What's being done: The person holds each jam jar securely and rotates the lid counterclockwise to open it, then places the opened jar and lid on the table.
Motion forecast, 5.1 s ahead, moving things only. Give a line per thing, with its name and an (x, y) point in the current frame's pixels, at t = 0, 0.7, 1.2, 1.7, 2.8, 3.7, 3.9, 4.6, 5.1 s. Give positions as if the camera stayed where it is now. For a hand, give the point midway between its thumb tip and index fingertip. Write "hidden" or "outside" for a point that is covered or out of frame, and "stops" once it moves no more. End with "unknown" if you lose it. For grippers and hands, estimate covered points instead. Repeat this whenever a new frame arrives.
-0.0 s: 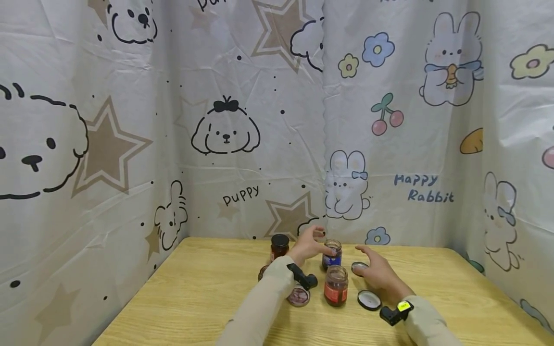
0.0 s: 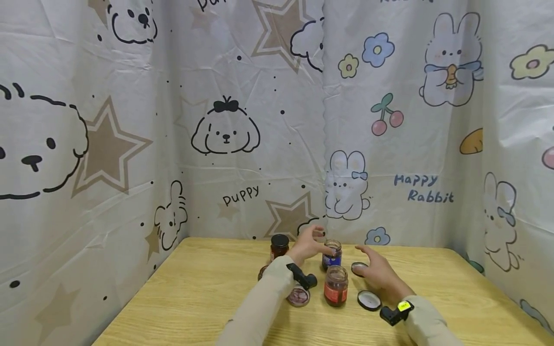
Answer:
dark red jam jar with red label: (279, 252) (279, 252) (279, 252) (279, 252) (280, 255) (279, 255) (279, 255) (277, 247) (276, 238)
black jar lid with white inside: (280, 240) (280, 240) (280, 240) (280, 240) (280, 240) (279, 240) (278, 240) (277, 233) (278, 224)
left hand: (328, 238) (318, 227) (303, 222) (285, 226) (278, 250) (281, 253) (280, 253) (278, 246) (277, 237)
right hand: (352, 254) (349, 239) (341, 229) (329, 227) (318, 231) (308, 233) (309, 233) (310, 231) (304, 228)

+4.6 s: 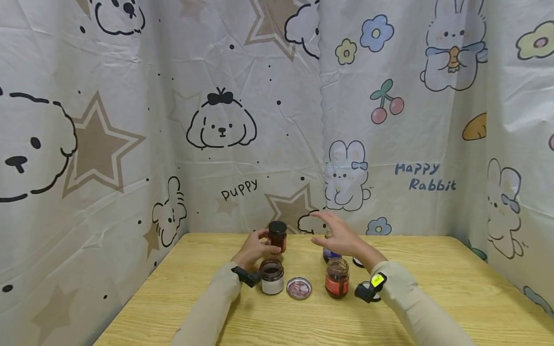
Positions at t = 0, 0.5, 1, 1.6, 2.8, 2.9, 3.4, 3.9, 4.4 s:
dark red jam jar with red label: (277, 240) (276, 232) (279, 227) (283, 229) (286, 240) stops
black jar lid with white inside: (277, 227) (277, 218) (282, 213) (292, 219) (301, 232) stops
left hand: (278, 240) (277, 230) (278, 225) (283, 229) (289, 241) stops
right hand: (310, 224) (304, 221) (295, 210) (288, 214) (298, 229) (299, 230) (298, 231) (298, 222) (298, 227)

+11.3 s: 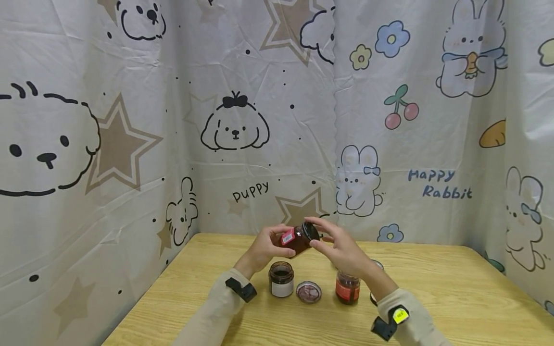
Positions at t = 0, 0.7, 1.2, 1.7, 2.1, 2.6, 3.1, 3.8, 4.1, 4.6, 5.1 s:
dark red jam jar with red label: (296, 239) (295, 241) (296, 242) (296, 241) (296, 241) (295, 241) (295, 242) (293, 240) (291, 239) (286, 237) (280, 237)
black jar lid with white inside: (311, 232) (310, 235) (311, 235) (311, 234) (312, 232) (314, 228) (316, 223) (315, 229) (313, 232) (309, 239) (303, 245)
left hand: (298, 240) (298, 241) (299, 242) (298, 242) (298, 241) (296, 241) (296, 240) (295, 238) (293, 239) (286, 236) (279, 237)
right hand: (305, 229) (302, 233) (304, 232) (306, 231) (308, 232) (310, 225) (315, 221) (313, 225) (308, 226) (305, 232) (302, 238)

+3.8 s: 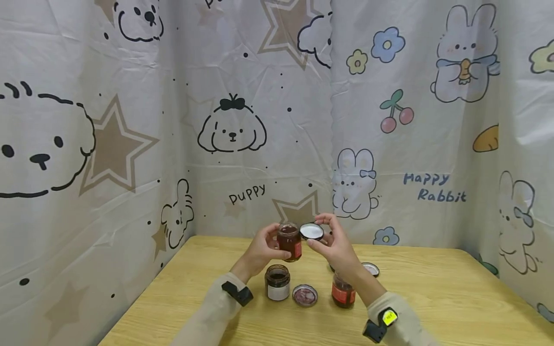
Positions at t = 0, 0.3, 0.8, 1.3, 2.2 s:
dark red jam jar with red label: (289, 243) (288, 242) (282, 240) (277, 240) (277, 252)
black jar lid with white inside: (312, 232) (309, 235) (306, 242) (300, 248) (300, 263)
left hand: (292, 241) (290, 242) (283, 239) (276, 240) (276, 249)
right hand: (310, 228) (305, 229) (302, 235) (299, 241) (299, 256)

